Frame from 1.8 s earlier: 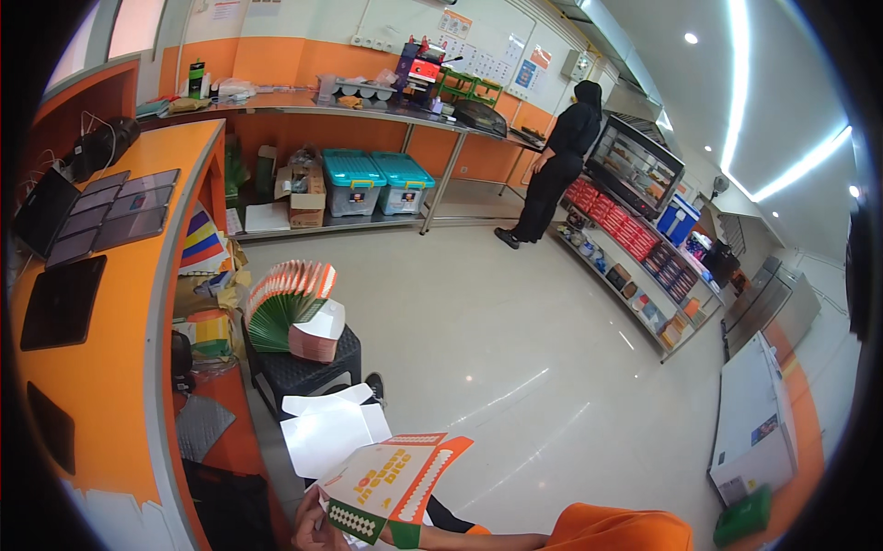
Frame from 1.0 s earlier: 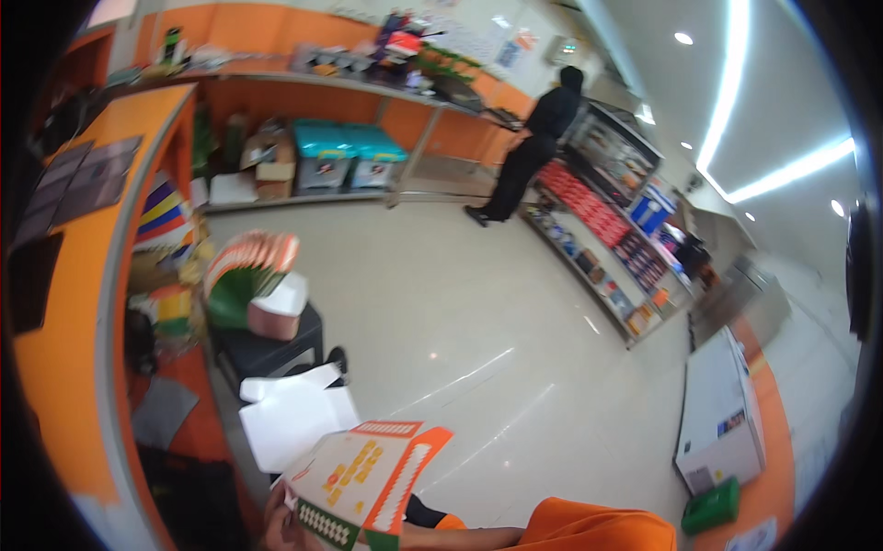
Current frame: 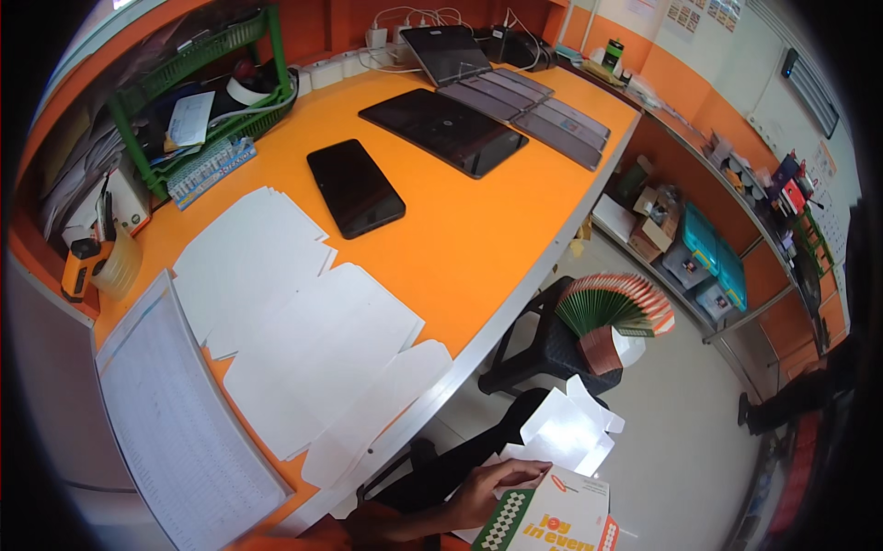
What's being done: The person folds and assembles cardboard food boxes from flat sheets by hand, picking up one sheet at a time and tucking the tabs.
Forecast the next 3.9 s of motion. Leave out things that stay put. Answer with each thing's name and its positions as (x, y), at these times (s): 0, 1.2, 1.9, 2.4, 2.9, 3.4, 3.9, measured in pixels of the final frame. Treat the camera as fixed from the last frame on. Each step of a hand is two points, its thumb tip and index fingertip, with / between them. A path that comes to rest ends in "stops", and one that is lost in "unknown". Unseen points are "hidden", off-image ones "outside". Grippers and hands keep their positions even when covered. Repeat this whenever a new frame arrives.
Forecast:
printed cardboard food box blank: (552, 518) (587, 452) (593, 406) (557, 405) (556, 407) (544, 402) (560, 418)
left hand: (534, 506)/(542, 467) (543, 454)/(555, 414) (554, 475)/(566, 451) (553, 482)/(554, 448) (559, 482)/(564, 461) (540, 492)/(545, 452) (516, 481)/(550, 445)
right hand: (534, 509)/(539, 500) (607, 494)/(616, 488) (596, 491)/(598, 478) (524, 503)/(614, 468) (536, 507)/(606, 467) (520, 513)/(602, 475) (519, 506)/(607, 482)

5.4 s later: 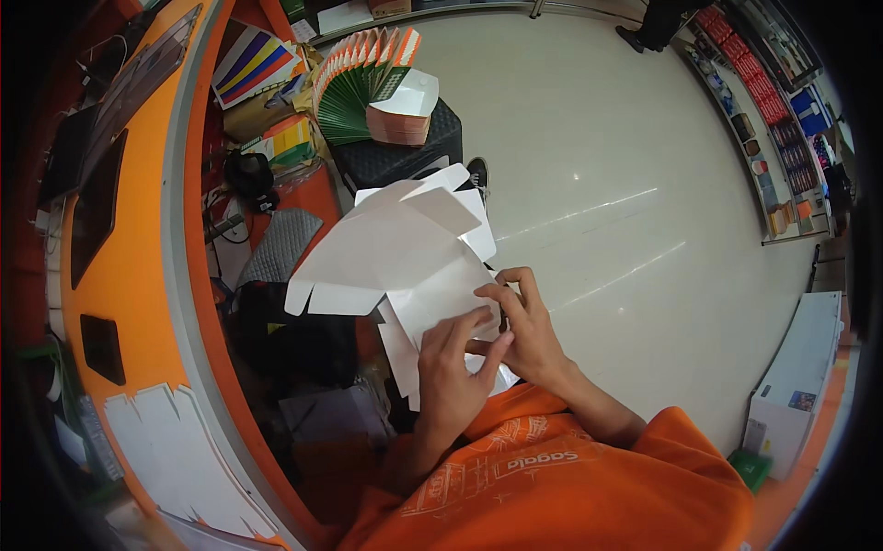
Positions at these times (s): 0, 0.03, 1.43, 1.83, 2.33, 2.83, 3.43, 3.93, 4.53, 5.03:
printed cardboard food box blank: (403, 269) (403, 268) (402, 276) (401, 278) (390, 285) (396, 290) (402, 292) (410, 239) (391, 246) (409, 252)
left hand: (485, 335)/(457, 307) (491, 332)/(470, 304) (482, 323)/(478, 299) (470, 324)/(464, 303) (471, 332)/(464, 306) (468, 331)/(464, 305) (475, 356)/(453, 308) (419, 324)/(402, 301) (411, 330)/(414, 336) (424, 341)/(419, 331)
right hand: (469, 342)/(482, 288) (470, 341)/(480, 289) (502, 303)/(492, 302) (492, 305)/(482, 298) (490, 316)/(480, 311) (487, 318)/(484, 307) (463, 351)/(464, 325) (519, 268)/(510, 256) (449, 359)/(441, 343) (447, 335)/(444, 322)

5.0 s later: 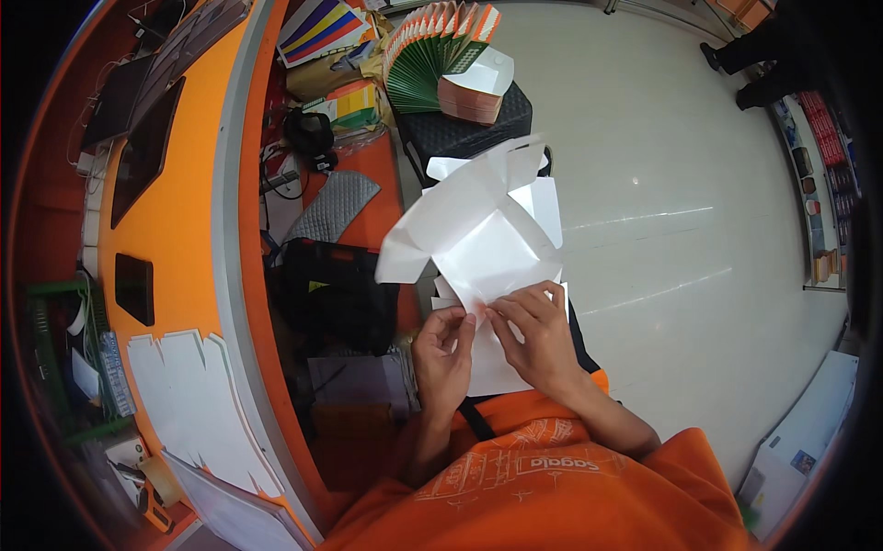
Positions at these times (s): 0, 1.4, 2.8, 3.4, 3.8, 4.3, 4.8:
printed cardboard food box blank: (472, 229) (491, 252) (538, 286) (520, 281) (485, 295) (509, 247) (501, 303)
left hand: (471, 322)/(468, 311) (495, 314)/(480, 295) (502, 313)/(480, 285) (499, 314)/(485, 294) (478, 318)/(475, 303) (435, 318)/(419, 274) (442, 379)/(450, 264)
right hand: (497, 319)/(497, 306) (505, 310)/(504, 314) (523, 315)/(518, 302) (504, 314)/(501, 301) (518, 338)/(513, 321) (579, 282)/(572, 227) (547, 329)/(525, 281)

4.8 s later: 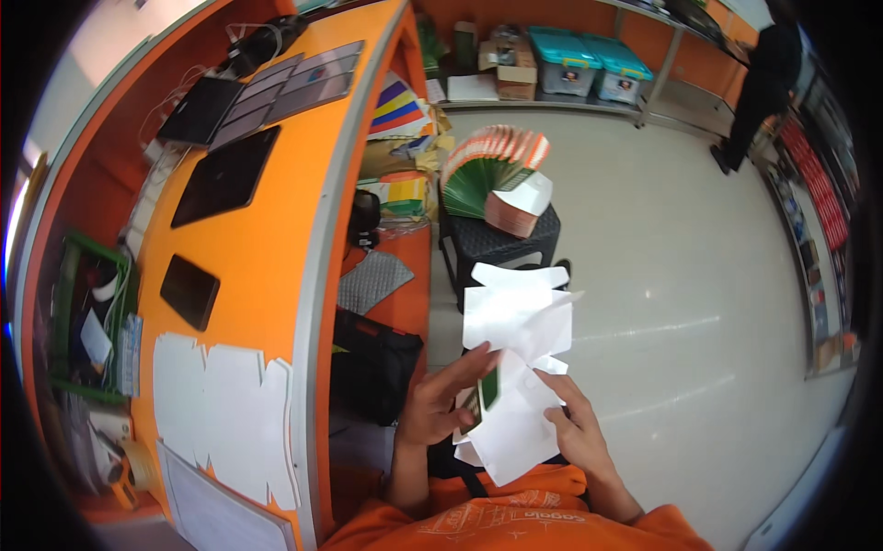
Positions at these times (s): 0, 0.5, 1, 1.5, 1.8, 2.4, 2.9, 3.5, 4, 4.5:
printed cardboard food box blank: (517, 386) (504, 396) (513, 409) (527, 423) (522, 432) (528, 442) (529, 443) (516, 422) (516, 417) (513, 413)
left hand: (467, 433)/(484, 349) (468, 363)/(482, 358) (448, 346)/(489, 331) (501, 387)/(504, 353) (497, 387)/(505, 362) (511, 405)/(520, 399) (498, 405)/(508, 391) (516, 403)/(507, 379) (520, 398)/(518, 381) (518, 400)/(521, 381)
right hand: (549, 413)/(537, 372) (552, 388)/(557, 349) (556, 390)/(569, 355) (556, 393)/(561, 352) (552, 409)/(544, 375) (548, 416)/(537, 397) (549, 417)/(547, 395) (545, 413)/(545, 382) (553, 397)/(551, 385) (550, 395)/(546, 386)

